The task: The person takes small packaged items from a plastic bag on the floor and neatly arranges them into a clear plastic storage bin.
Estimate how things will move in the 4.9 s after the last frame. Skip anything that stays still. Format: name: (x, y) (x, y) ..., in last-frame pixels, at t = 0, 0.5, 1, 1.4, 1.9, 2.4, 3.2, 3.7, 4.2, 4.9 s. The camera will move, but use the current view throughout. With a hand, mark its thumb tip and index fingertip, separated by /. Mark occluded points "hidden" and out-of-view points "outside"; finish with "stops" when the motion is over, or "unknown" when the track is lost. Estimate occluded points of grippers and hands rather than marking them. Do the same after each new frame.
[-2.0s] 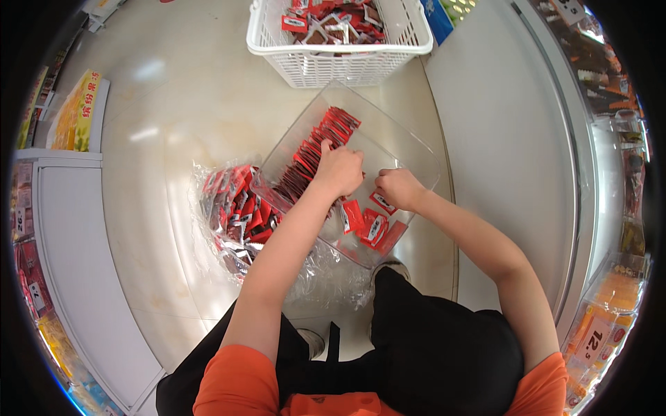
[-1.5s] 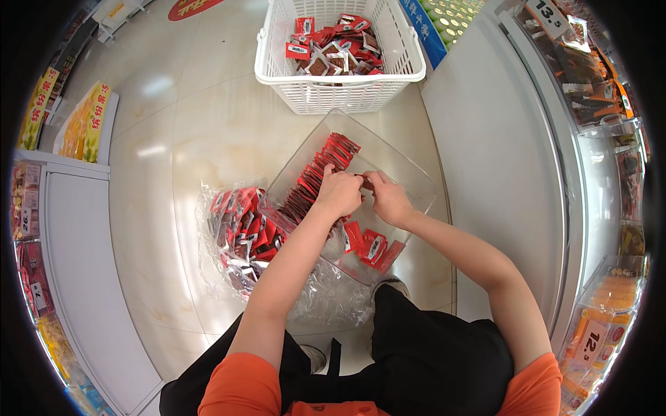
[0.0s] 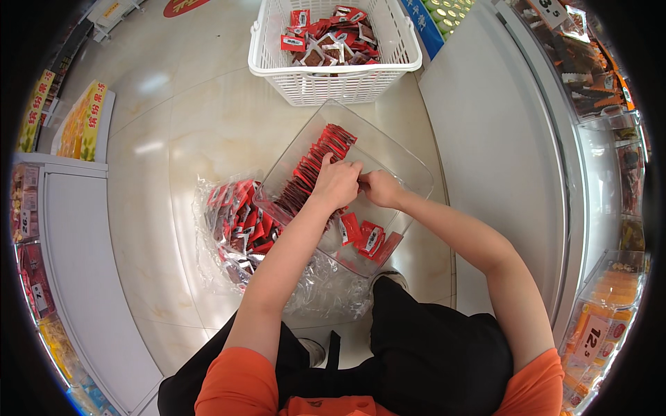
red snack packet: (369, 238) (369, 238) (370, 234) (367, 225) (373, 178) (368, 185) hidden hidden hidden hidden
red snack packet: (349, 229) (349, 229) (349, 229) (349, 229) (349, 229) (349, 229) (358, 213) (353, 193) (365, 158) (360, 165)
left hand: (354, 182)/(353, 176) (351, 181)/(352, 178) (346, 177)/(350, 176) (347, 178)/(352, 174) (352, 188)/(351, 175) (352, 193)/(354, 178) (357, 189)/(357, 179) (369, 182)/(368, 169) (357, 186)/(357, 176) (356, 185)/(351, 173)
right hand: (363, 188)/(358, 185) (369, 214)/(373, 207) (379, 222)/(378, 215) (373, 220)/(377, 211) (382, 183)/(383, 176) (373, 191)/(369, 187) (366, 202)/(362, 198) (374, 170)/(365, 169) (377, 155)/(372, 147) (372, 165)/(367, 156)

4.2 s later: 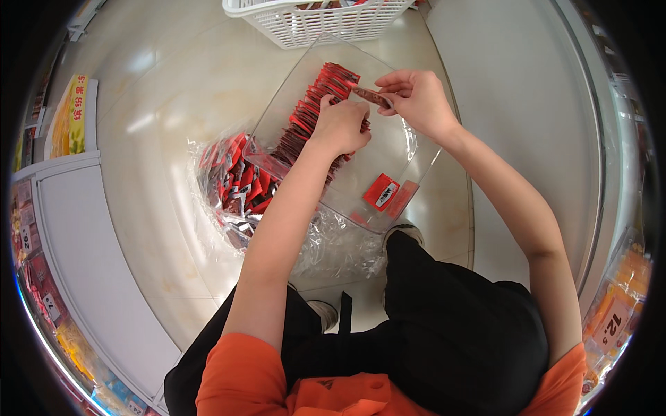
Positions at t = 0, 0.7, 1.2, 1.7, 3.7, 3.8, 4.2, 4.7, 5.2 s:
red snack packet: (370, 97) (366, 107) (370, 110) (370, 128) hidden hidden hidden hidden hidden
red snack packet: (381, 192) (381, 192) (381, 192) (381, 192) (373, 116) (370, 114) (369, 121) hidden hidden
left hand: (363, 131)/(363, 120) (361, 129)/(356, 116) (362, 126)/(362, 95) (364, 145)/(377, 106) (364, 135)/(366, 123) (364, 135)/(366, 124) (362, 136)/(364, 126) (366, 136)/(373, 114) (356, 144)/(366, 118)
right hand: (384, 93)/(378, 84) (379, 107)/(372, 97) (372, 118)/(365, 109) (372, 132)/(372, 127) (385, 127)/(379, 122) (384, 125)/(377, 120) (370, 147)/(366, 107) (392, 111)/(387, 80) (365, 133)/(360, 104)

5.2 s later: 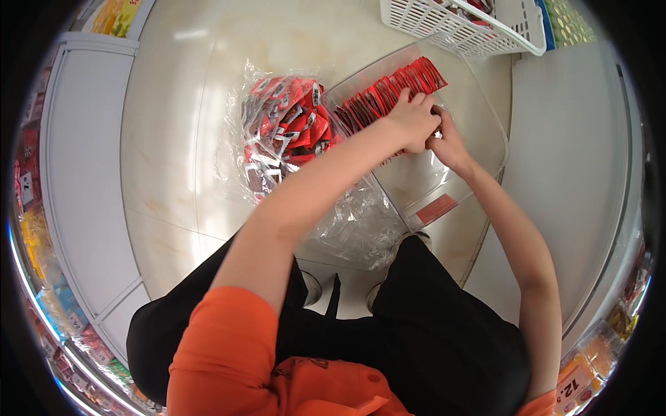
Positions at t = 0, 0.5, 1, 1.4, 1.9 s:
left hand: (414, 141)/(431, 123) (311, 146)/(307, 139) (295, 146)/(305, 104) (284, 136)/(287, 98) (294, 126)/(291, 104)

